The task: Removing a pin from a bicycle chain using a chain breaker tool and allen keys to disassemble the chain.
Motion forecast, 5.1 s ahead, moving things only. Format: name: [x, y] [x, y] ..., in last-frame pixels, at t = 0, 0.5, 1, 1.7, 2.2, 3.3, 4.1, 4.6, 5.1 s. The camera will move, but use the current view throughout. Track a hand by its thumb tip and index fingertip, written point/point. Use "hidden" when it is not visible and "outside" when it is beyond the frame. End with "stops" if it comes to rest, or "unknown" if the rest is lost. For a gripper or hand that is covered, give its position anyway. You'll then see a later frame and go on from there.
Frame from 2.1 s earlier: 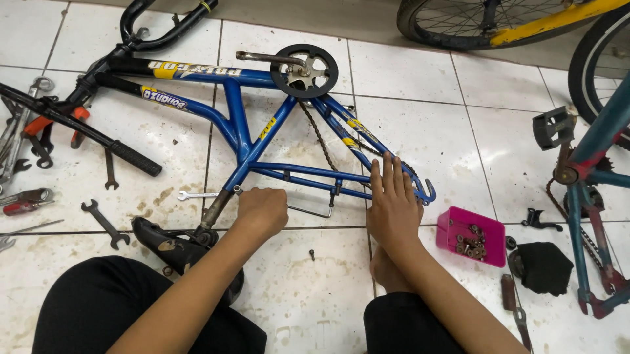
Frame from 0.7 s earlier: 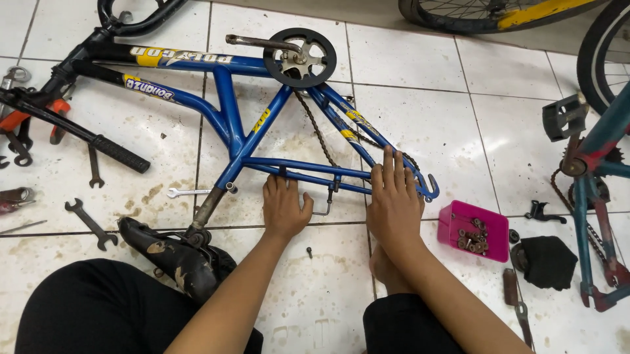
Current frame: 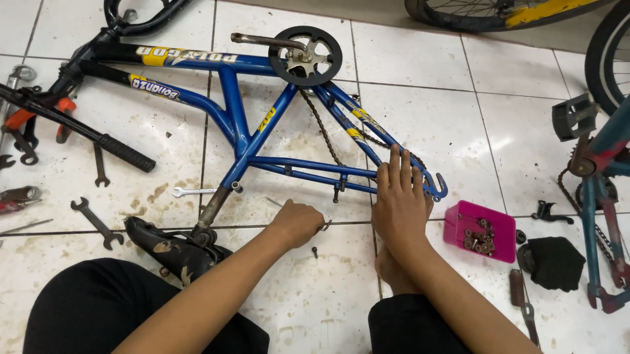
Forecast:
L-shaped metal allen key: [300, 215] [329, 217] [331, 218] [342, 210] [360, 218] [355, 209] [358, 208] [345, 209] [333, 211]
left hand: [311, 225]/[311, 234] [323, 219]/[326, 212] [334, 223]/[332, 210] [333, 203]/[329, 217] [327, 213]/[328, 221] [333, 207]/[335, 215] [412, 214]/[409, 204] [371, 200]/[368, 193] [340, 199]/[342, 204]
right hand: [386, 199]/[385, 166] [347, 224]/[342, 208] [343, 216]/[347, 219] [343, 228]/[348, 226] [346, 223]/[351, 220] [343, 214]/[340, 211] [344, 220]/[341, 219] [348, 228]/[345, 225] [341, 227]/[337, 222]

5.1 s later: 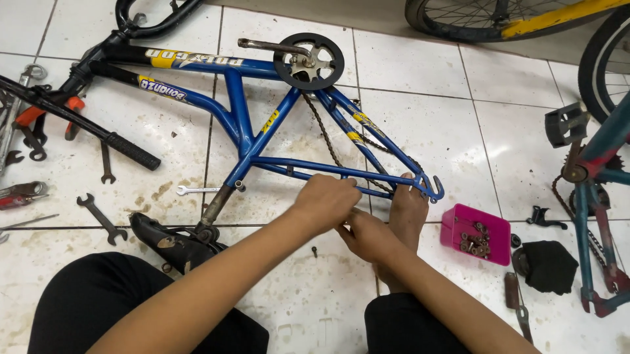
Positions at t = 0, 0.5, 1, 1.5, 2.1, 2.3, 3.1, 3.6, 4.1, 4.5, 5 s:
L-shaped metal allen key: [335, 212] [323, 214] [326, 214] [320, 214] [326, 218] [324, 229] [344, 219] [357, 213] [364, 217] [360, 220] [367, 213]
left hand: [342, 200]/[343, 205] [304, 198]/[305, 205] [310, 201]/[307, 203] [311, 199]/[310, 196] [317, 219]/[316, 223] [311, 231]/[311, 236] [335, 215]/[341, 211] [317, 232]/[320, 220] [334, 216]/[324, 223] [333, 215]/[324, 221] [332, 213]/[324, 216]
right hand: [342, 228]/[338, 223] [344, 237]/[333, 210] [349, 236]/[334, 212] [348, 237]/[331, 211] [335, 230]/[334, 221] [332, 239]/[335, 232] [337, 221]/[340, 219] [348, 216]/[349, 218] [349, 217]/[350, 219] [346, 221]/[347, 222] [350, 216]/[352, 215]

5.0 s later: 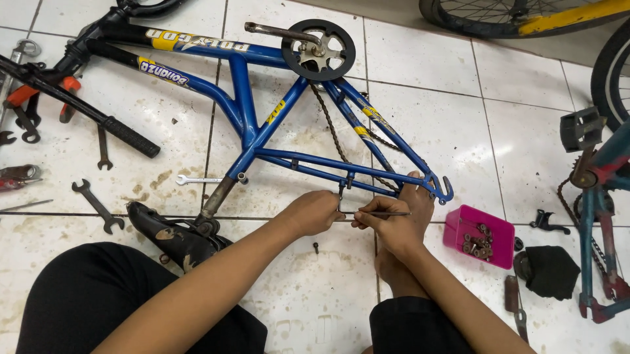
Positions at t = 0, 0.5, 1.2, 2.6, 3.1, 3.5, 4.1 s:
L-shaped metal allen key: [374, 213] [366, 220] [359, 208] [311, 213] [312, 213] [313, 216] [309, 225]
left hand: [339, 212]/[330, 215] [330, 213]/[327, 220] [329, 213]/[326, 216] [282, 229]/[292, 202] [290, 213]/[294, 219] [292, 213]/[295, 220] [294, 216]/[296, 221]
right hand: [357, 216]/[359, 215] [349, 222]/[352, 221] [347, 214]/[350, 209] [338, 218]/[334, 218] [339, 216]/[332, 218] [341, 221]/[328, 217] [330, 240]/[320, 238]

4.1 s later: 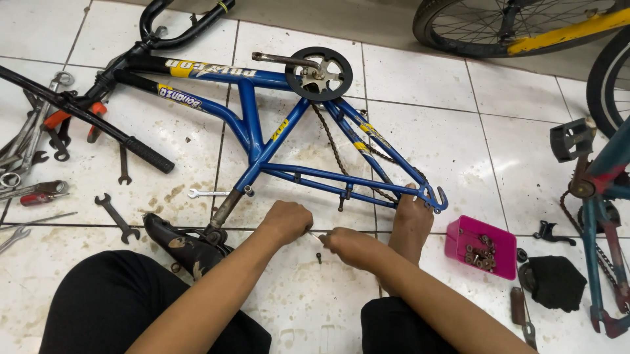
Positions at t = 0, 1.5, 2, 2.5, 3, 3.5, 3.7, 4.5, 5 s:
L-shaped metal allen key: [315, 234] [372, 223] [358, 219] [336, 209] [324, 216] [320, 217] [322, 220] [316, 240] [311, 240]
left hand: [300, 225]/[302, 230] [340, 218]/[339, 225] [334, 212]/[335, 220] [335, 192]/[344, 203] [313, 211]/[323, 204] [302, 215]/[301, 206] [301, 217]/[298, 209] [314, 233]/[319, 240] [329, 236]/[329, 242]
right hand: [335, 248]/[326, 246] [350, 227]/[356, 226] [345, 228]/[345, 223] [346, 225]/[341, 222] [334, 234]/[332, 214] [347, 235]/[339, 210] [349, 236]/[341, 212] [336, 242]/[336, 240] [342, 230]/[341, 225]

